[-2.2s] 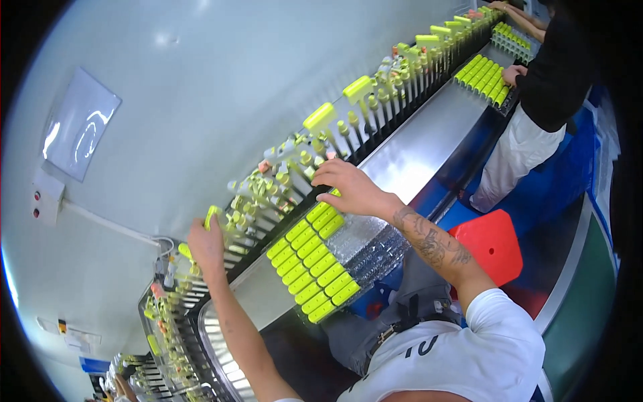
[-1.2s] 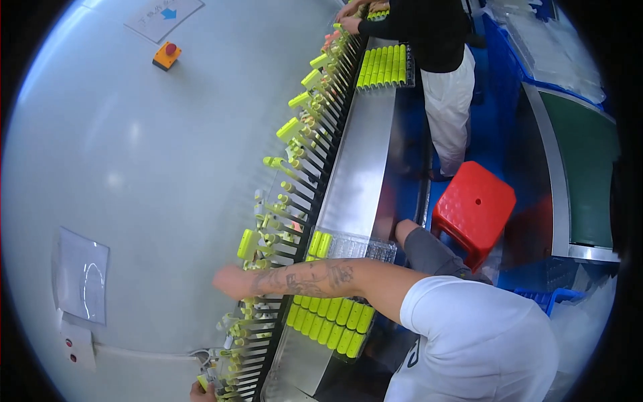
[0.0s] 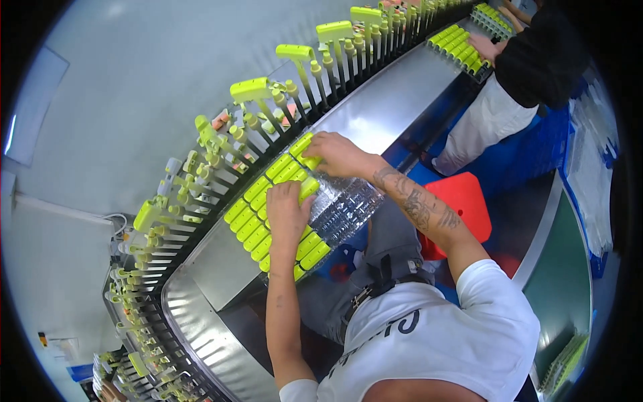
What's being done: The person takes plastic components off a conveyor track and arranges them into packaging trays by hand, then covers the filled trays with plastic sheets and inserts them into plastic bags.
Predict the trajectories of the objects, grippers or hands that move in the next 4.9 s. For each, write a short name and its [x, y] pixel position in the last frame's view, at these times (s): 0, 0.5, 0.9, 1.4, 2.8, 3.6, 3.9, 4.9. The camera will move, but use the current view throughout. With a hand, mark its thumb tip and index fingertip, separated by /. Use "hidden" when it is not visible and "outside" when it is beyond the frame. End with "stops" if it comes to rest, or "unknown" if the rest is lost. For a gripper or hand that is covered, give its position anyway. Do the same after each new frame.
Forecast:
neon yellow plastic shell: [310, 161] [325, 161] stops
neon yellow plastic shell: [249, 88] [249, 88] [190, 156] [129, 205] [322, 203] stops
neon yellow plastic shell: [293, 50] [293, 50] [249, 73] [190, 114] [337, 171] stops
neon yellow plastic shell: hidden hidden hidden hidden hidden [119, 263] [136, 286] [216, 362]
left hand: [311, 197]/[299, 182] [212, 155]/[203, 160] [191, 171]/[180, 164] [142, 210]/[138, 204] [244, 193]/[239, 189] [149, 277]/[148, 277] [124, 263]/[118, 269] [222, 361]/[200, 351]
right hand: [321, 165]/[308, 150] [287, 115]/[281, 106] [212, 132]/[211, 124] [181, 133]/[181, 115] [318, 133]/[315, 120] [364, 136]/[364, 129] [365, 136]/[364, 131] [183, 336]/[175, 327]

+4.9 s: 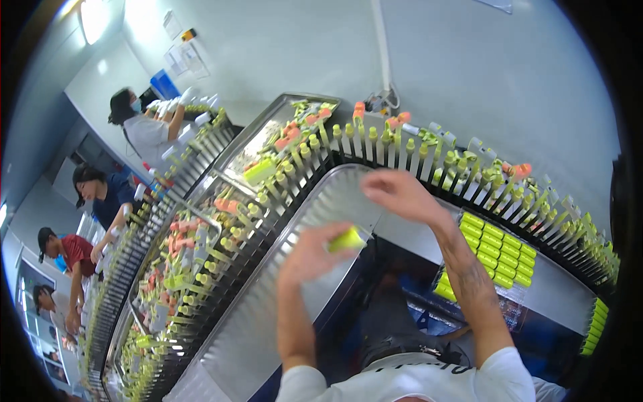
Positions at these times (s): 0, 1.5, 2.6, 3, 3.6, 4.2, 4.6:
neon yellow plastic shell: [345, 240] hidden [477, 263] hidden hidden hidden hidden
neon yellow plastic shell: [259, 171] hidden [498, 259] [516, 272] stops
neon yellow plastic shell: hidden hidden [416, 125] [416, 125] [395, 113] [382, 160] [484, 277]
neon yellow plastic shell: hidden hidden [466, 142] [466, 142] [420, 122] [496, 209] [509, 279]
left hand: [348, 245]/[342, 219] [300, 267]/[297, 261] [466, 262]/[471, 249] [434, 135]/[422, 137] [400, 124]/[397, 115] [389, 170]/[390, 153] [483, 285]/[491, 269]
right hand: [369, 199]/[366, 187] [276, 236]/[276, 217] [506, 255]/[512, 257] [500, 184]/[505, 182] [432, 132]/[431, 127] [494, 215]/[501, 198] [504, 288]/[513, 271]

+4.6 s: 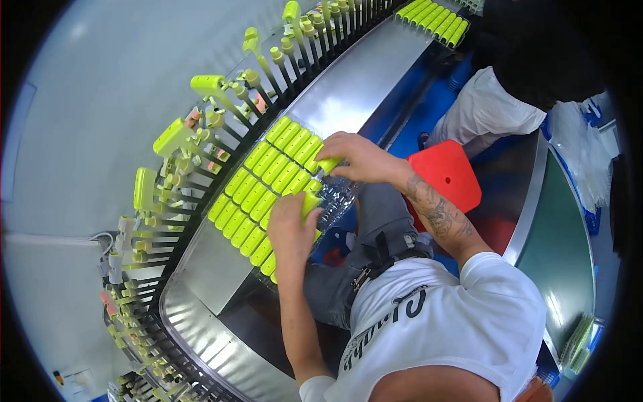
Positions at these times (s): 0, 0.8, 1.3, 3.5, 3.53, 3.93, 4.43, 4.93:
neon yellow plastic shell: [309, 204] [324, 201] stops
neon yellow plastic shell: [170, 137] [170, 137] [132, 196] [333, 205] [331, 205] [338, 209] stops
neon yellow plastic shell: hidden [217, 70] hidden [339, 170] [339, 169] [350, 169] stops
neon yellow plastic shell: hidden hidden hidden [139, 165] [139, 165] [139, 165] [123, 204] [95, 257]
left hand: [317, 213]/[301, 197] [170, 205]/[169, 207] [135, 200]/[126, 210] [327, 223]/[320, 213] [328, 222]/[322, 213] [162, 182]/[152, 183] [130, 207]/[126, 197] [98, 264]/[99, 260]
right hand: [336, 176]/[321, 158] [266, 106]/[266, 95] [181, 121]/[190, 103] [358, 162]/[350, 146] [359, 162]/[351, 147] [372, 166]/[367, 150] [386, 154]/[384, 142] [396, 142]/[393, 132]

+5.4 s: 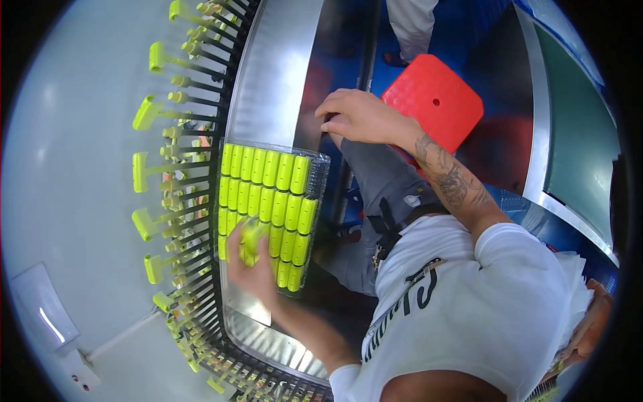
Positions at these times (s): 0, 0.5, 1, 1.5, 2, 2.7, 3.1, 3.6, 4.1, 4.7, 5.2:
neon yellow plastic shell: [251, 237] [321, 173] hidden hidden hidden hidden hidden hidden hidden hidden hidden
clear plastic packaging tray: hidden hidden [560, 278] [560, 278] [560, 278] [560, 278] [560, 278] [560, 278] [559, 304] [543, 319] [563, 339]
thin white foam sheet: hidden hidden [562, 269] [562, 269] [562, 269] [562, 269] [562, 269] [562, 269] [553, 295] [546, 309] [557, 337]
left hand: [258, 243]/[237, 231] [328, 172]/[308, 163] [395, 86]/[379, 73] [408, 81]/[396, 68] [345, 204]/[343, 199] [352, 211]/[352, 212] [364, 202]/[363, 203] [407, 135]/[402, 131] [437, 145]/[432, 136] [465, 176]/[467, 167] [505, 221]/[511, 210]
right hand: [330, 124]/[323, 113] [391, 99]/[384, 86] [431, 72]/[430, 62] [523, 98]/[529, 96] [513, 129]/[531, 115] [529, 128]/[543, 121] [514, 117]/[527, 110] [517, 112]/[532, 109] [577, 285]/[577, 284] [552, 336]/[551, 335] [569, 357]/[569, 357]

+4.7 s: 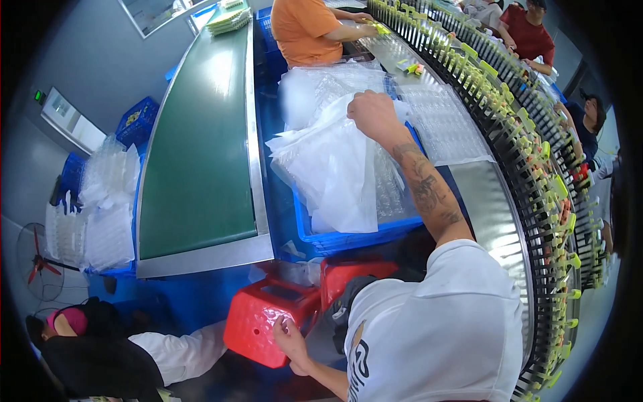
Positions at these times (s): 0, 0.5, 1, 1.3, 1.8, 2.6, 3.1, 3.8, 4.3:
clear plastic packaging tray: [347, 166] [337, 155] [294, 166] [290, 165] [250, 208] outside outside outside [211, 374]
thin white foam sheet: [337, 171] [342, 169] [308, 200] [315, 236] [253, 368] outside outside outside [241, 378]
left hand: [288, 322]/[282, 318] [295, 297]/[286, 291] [316, 228]/[296, 222] [311, 271]/[301, 263] [274, 381]/[259, 381] outside outside [341, 397]/[334, 393] outside
right hand: [355, 115]/[354, 117] [348, 83]/[348, 80] [294, 130]/[300, 127] [285, 128]/[288, 122] [281, 64]/[271, 68] outside outside outside [171, 315]/[177, 323]

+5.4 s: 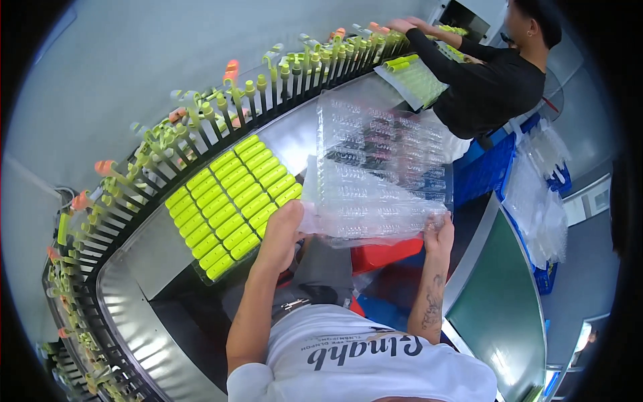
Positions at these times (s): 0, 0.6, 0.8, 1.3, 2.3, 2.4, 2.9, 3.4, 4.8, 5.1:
clear plastic packaging tray: [384, 166] outside [236, 83] [179, 79] hidden hidden hidden [191, 136] [180, 189] [211, 188]
thin white foam sheet: [362, 201] [290, 23] [239, 159] [201, 115] hidden hidden hidden [182, 149] [162, 223] [177, 213]
right hand: [448, 211]/[440, 208] [505, 63]/[496, 48] [391, 129]/[395, 112] [366, 41]/[369, 22] unknown

